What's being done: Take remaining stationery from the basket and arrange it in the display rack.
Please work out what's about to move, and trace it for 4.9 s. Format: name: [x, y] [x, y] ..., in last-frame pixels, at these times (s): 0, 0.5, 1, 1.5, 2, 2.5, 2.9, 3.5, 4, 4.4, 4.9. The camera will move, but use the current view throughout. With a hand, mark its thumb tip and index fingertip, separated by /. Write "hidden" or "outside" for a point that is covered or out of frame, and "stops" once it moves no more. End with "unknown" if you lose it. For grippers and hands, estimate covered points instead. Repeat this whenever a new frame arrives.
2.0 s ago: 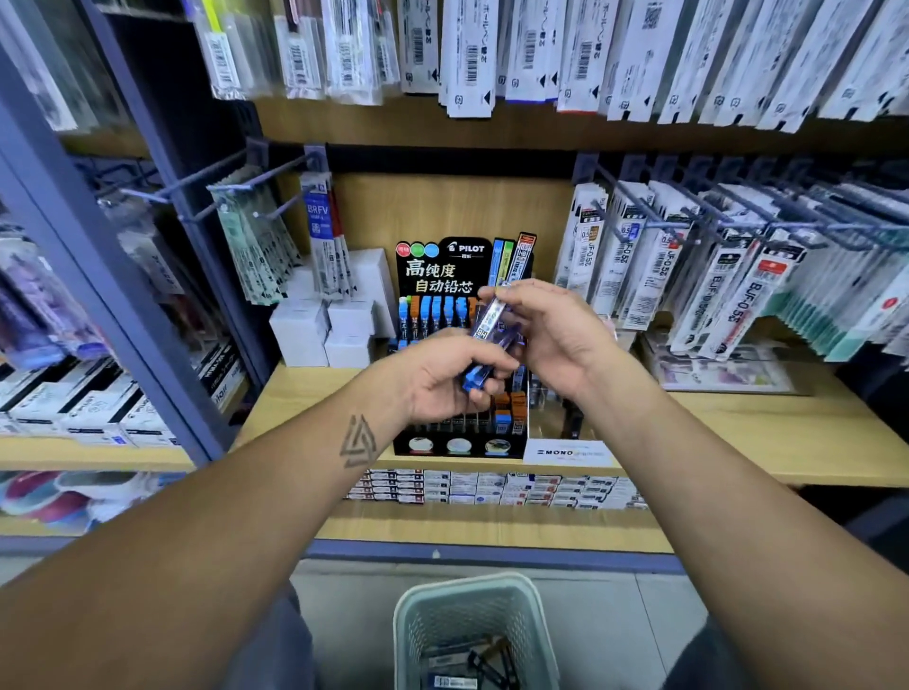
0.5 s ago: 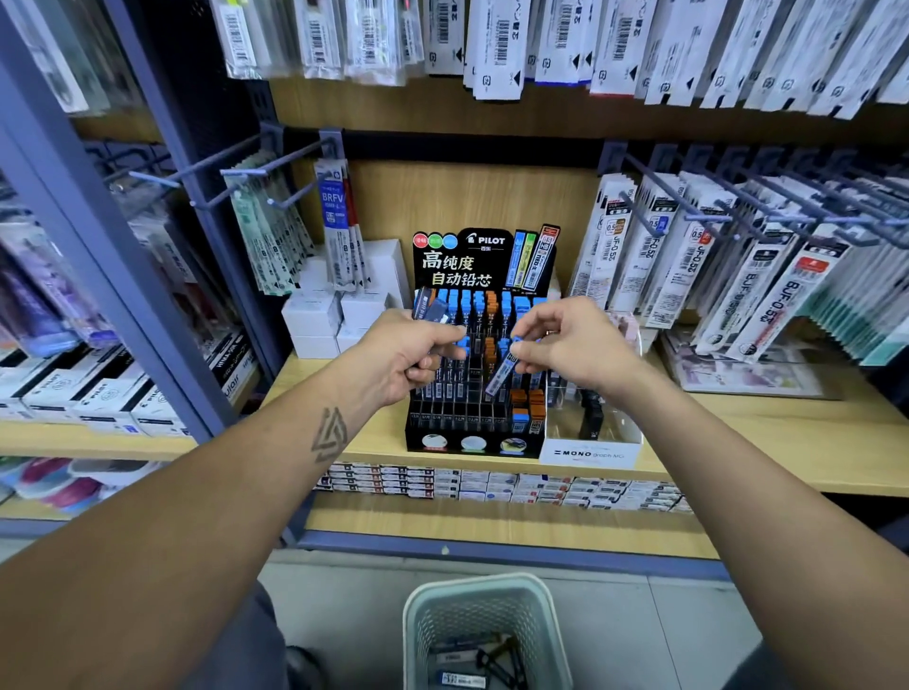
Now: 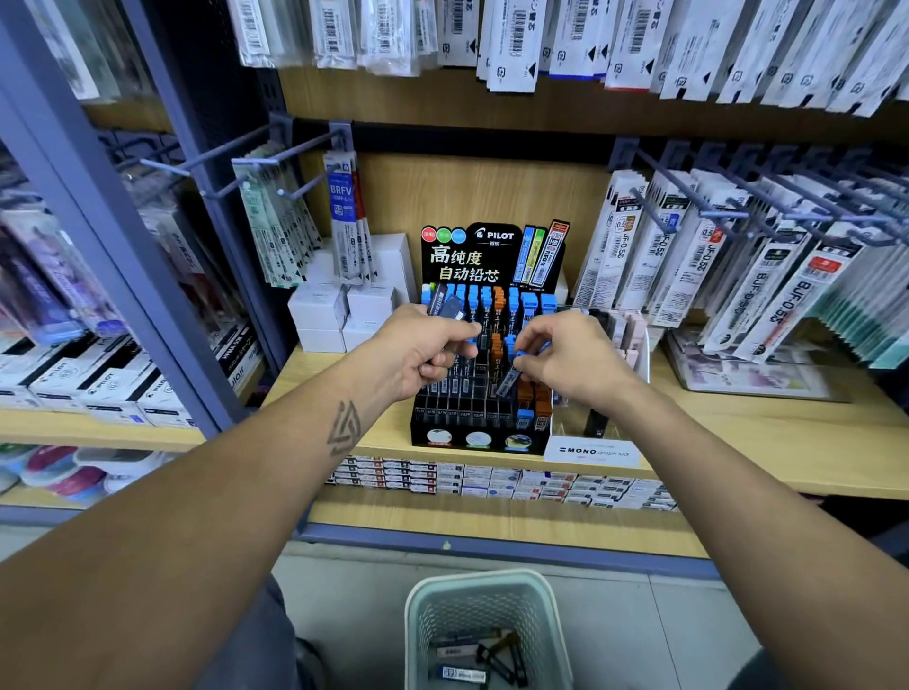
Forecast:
blue-capped pencil lead case: [510, 378] [512, 387] [495, 382] [486, 387] [508, 330] [553, 315] [579, 331] [555, 261] [531, 282] [532, 287] [531, 305]
left hand: [475, 332]/[451, 324] [482, 328]/[460, 330] [470, 318]/[455, 323] [460, 318]/[445, 321] [448, 309]/[454, 320] [471, 322]/[471, 320] [514, 313]/[508, 320] [498, 298]/[493, 302] [502, 297]/[487, 301] [492, 298]/[487, 302] [500, 300]/[495, 307]
right hand: [517, 361]/[520, 359] [517, 370]/[516, 362] [503, 363]/[500, 356] [495, 360]/[490, 354] [523, 301]/[515, 294] [573, 284]/[567, 280] [595, 307]/[597, 301] [577, 246]/[572, 234] [536, 268]/[528, 259] [542, 269]/[532, 262] [557, 293]/[527, 279]

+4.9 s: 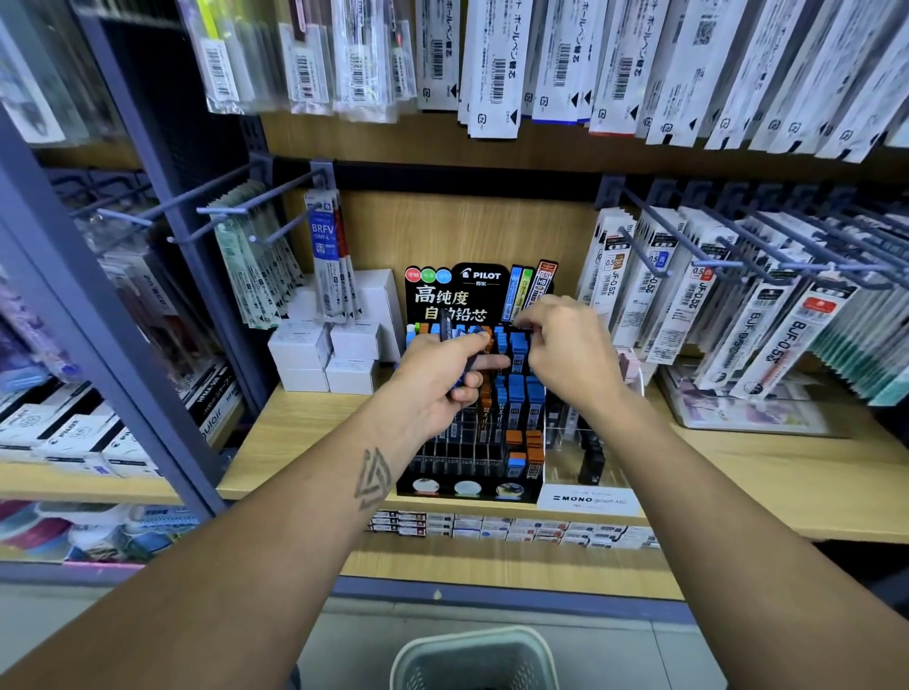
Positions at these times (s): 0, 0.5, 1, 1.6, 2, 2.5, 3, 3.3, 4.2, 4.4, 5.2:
blue-capped pencil lead case: hidden [494, 364] [520, 340] [535, 326] [549, 297] [540, 325] [540, 338] [538, 351] hidden hidden hidden
blue-capped pencil lead case: hidden hidden hidden hidden hidden hidden hidden hidden [507, 391] [531, 380] [532, 335]
pale grey pencil lead case: hidden hidden hidden hidden hidden hidden hidden hidden hidden [496, 387] [475, 361]
black pencil lead case: hidden hidden hidden [443, 311] [443, 316] [446, 319] [448, 321] [451, 324] [495, 352] [491, 356] [468, 332]
left hand: [487, 342]/[482, 349] [494, 328]/[507, 358] [487, 325]/[496, 354] [486, 318]/[484, 328] [483, 320]/[482, 332] [487, 326]/[486, 338] [487, 327]/[487, 339] [491, 330]/[485, 343] [518, 367]/[533, 371] [512, 374]/[530, 383] [485, 346]/[494, 354]
right hand: [547, 334]/[515, 319] [509, 350]/[505, 345] [541, 346]/[554, 326] [539, 343]/[534, 287] [551, 293]/[555, 267] [543, 315]/[535, 297] [557, 327]/[536, 318] [529, 347]/[530, 327] [524, 368]/[526, 357] [543, 352]/[538, 346] [555, 322]/[550, 313]

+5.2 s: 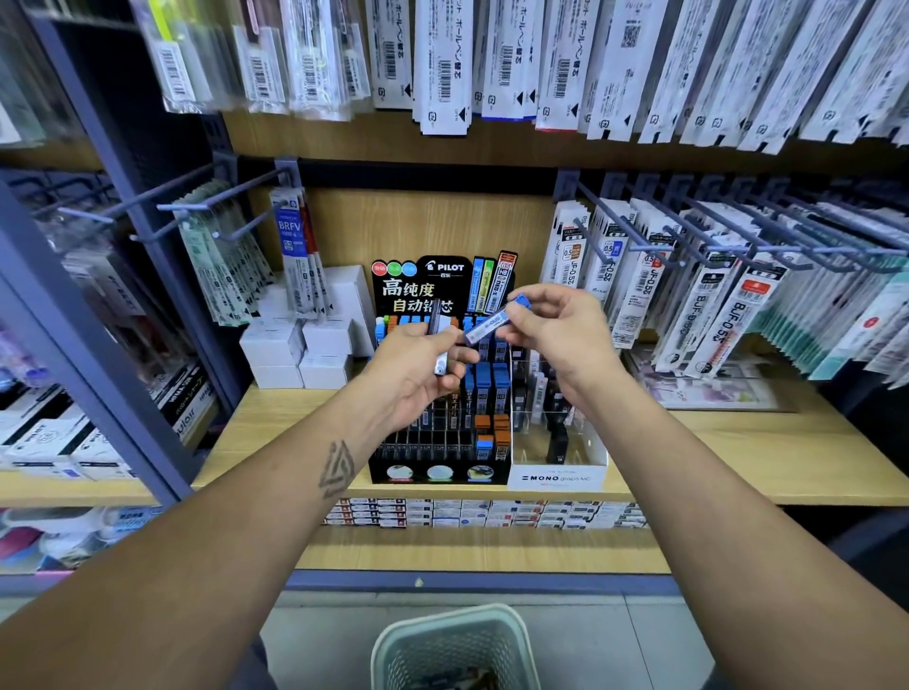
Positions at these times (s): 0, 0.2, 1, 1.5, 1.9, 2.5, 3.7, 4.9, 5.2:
blue-capped pencil lead case: [494, 323] [496, 357] [488, 334] [494, 362] [488, 391] [484, 402] hidden hidden hidden
pale grey pencil lead case: [442, 350] [426, 348] [428, 340] [432, 354] [431, 357] [429, 360] [466, 371] [516, 374] [551, 370]
black pencil lead case: [433, 322] [416, 322] [417, 315] [422, 324] [423, 331] [421, 331] [460, 339] [487, 342] [494, 331]
left hand: [450, 335]/[459, 342] [434, 337]/[440, 345] [434, 329]/[437, 337] [437, 344]/[440, 350] [438, 349]/[439, 354] [436, 349]/[437, 354] [475, 363]/[491, 373] [501, 366]/[519, 357] [518, 351]/[526, 352]
right hand: [514, 310]/[510, 301] [507, 337]/[502, 325] [493, 314]/[487, 302] [499, 338]/[495, 332] [491, 377]/[486, 371] [482, 384]/[480, 379] [500, 348]/[496, 346] [531, 396]/[528, 372] [558, 389]/[535, 347]

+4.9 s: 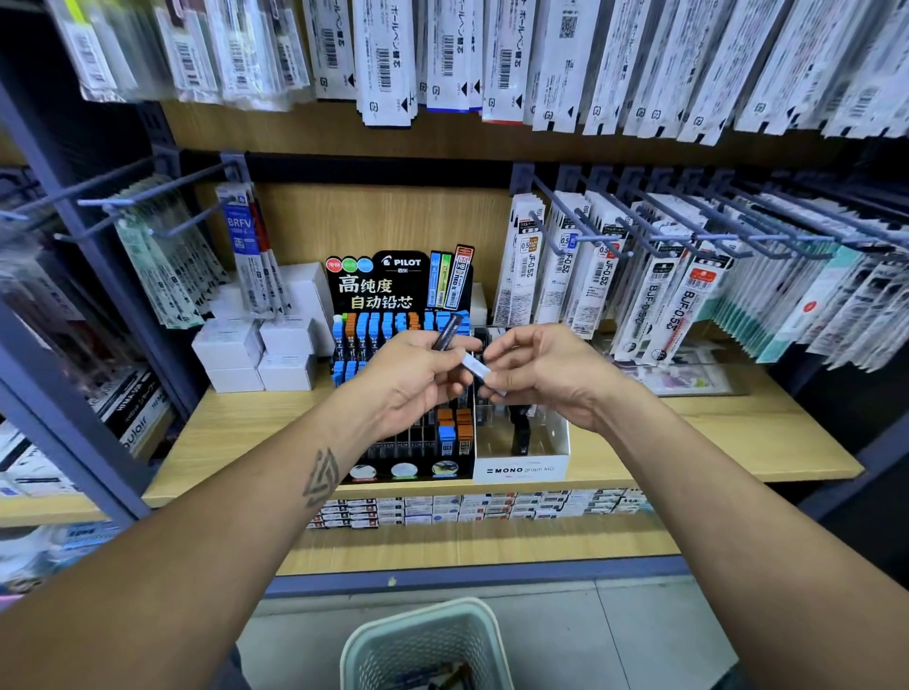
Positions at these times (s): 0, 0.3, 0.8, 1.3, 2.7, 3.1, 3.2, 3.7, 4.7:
pale grey pencil lead case: [476, 367] [511, 362] [515, 352] [508, 383] hidden hidden hidden hidden hidden
black pencil lead case: [446, 336] [453, 325] [469, 333] [462, 348] [487, 366] [490, 394] [489, 406] [485, 432] hidden
left hand: [461, 359]/[479, 350] [477, 344]/[486, 345] [481, 336]/[463, 342] [467, 336]/[486, 350] [483, 366]/[479, 353] [455, 359]/[459, 351] [452, 359]/[457, 351] [452, 366]/[456, 356] [467, 368]/[480, 357]
right hand: [491, 388]/[488, 365] [518, 381]/[494, 340] [515, 346]/[516, 343] [505, 369]/[506, 362] [492, 382]/[491, 358] [496, 381]/[485, 368] [495, 390]/[483, 375] [494, 411]/[487, 409] [537, 315]/[528, 308]

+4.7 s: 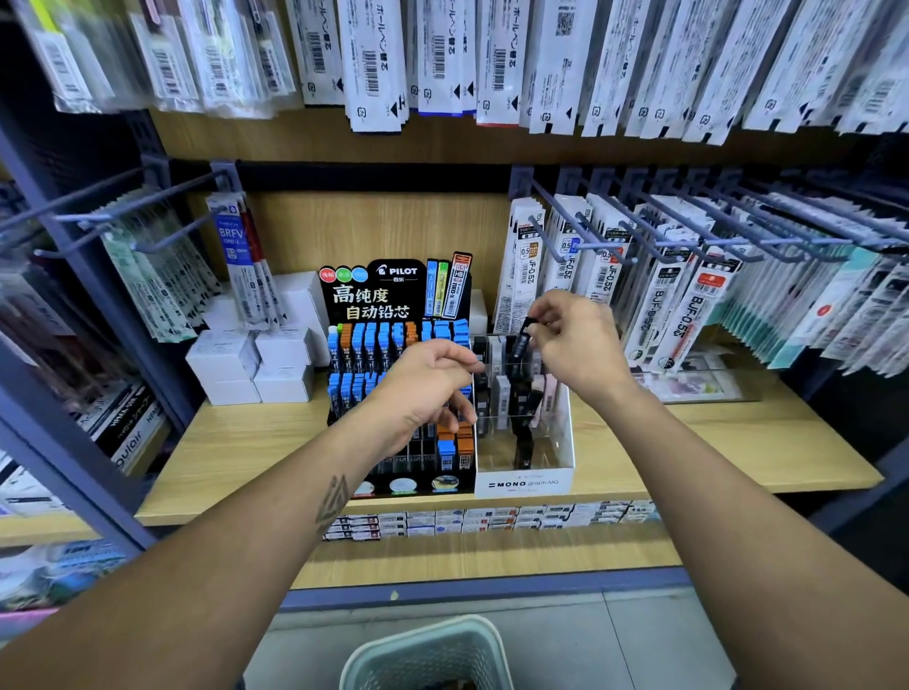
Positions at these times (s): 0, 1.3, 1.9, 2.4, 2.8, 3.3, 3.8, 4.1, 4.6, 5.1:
black pencil lead case: [523, 341] [532, 360] [537, 348] [536, 349] [550, 323] [498, 420] [488, 450] [486, 449] [488, 441] [488, 441]
left hand: [466, 380]/[479, 369] [487, 413]/[533, 379] [485, 388]/[509, 370] [485, 402]/[520, 370] [483, 377]/[501, 351] [467, 365]/[476, 364] [454, 369]/[469, 368] [438, 372]/[455, 375] [390, 667]/[403, 679] outside
right hand: [538, 324]/[529, 317] [555, 342]/[544, 334] [556, 330]/[543, 322] [557, 328]/[545, 320] [572, 310]/[566, 298] [507, 406]/[493, 398] [504, 433]/[488, 433] [500, 428]/[489, 431] [437, 680]/outside outside

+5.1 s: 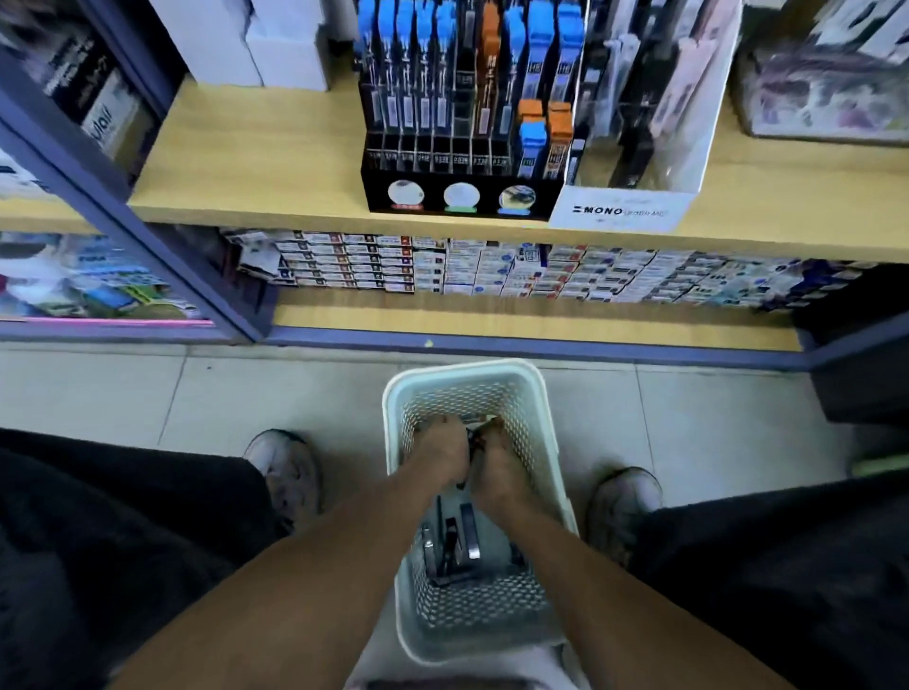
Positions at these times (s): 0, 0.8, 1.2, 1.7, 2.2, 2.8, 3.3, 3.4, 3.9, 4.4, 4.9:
bunch of assorted pencil lead cases: [470, 441] [465, 443] [463, 451] [472, 445] [468, 446] [463, 443] [459, 442] [457, 444] [451, 441] [438, 444] [444, 445]
left hand: [454, 460]/[444, 434] [445, 452]/[433, 422] [442, 459]/[442, 461] [456, 453]/[449, 450] [453, 463]/[458, 457] [466, 449]/[474, 451] [441, 443]/[447, 444] [440, 440]/[440, 444] [438, 441]/[437, 446] [429, 449]/[428, 453] [432, 449]/[444, 454]
right hand: [473, 459]/[474, 434] [471, 472]/[485, 427] [472, 478]/[478, 456] [470, 473]/[471, 461] [467, 477]/[457, 465] [462, 469]/[450, 459] [472, 450]/[476, 436] [475, 452]/[478, 449] [466, 451]/[461, 434] [449, 459]/[443, 440] [463, 456]/[457, 458]

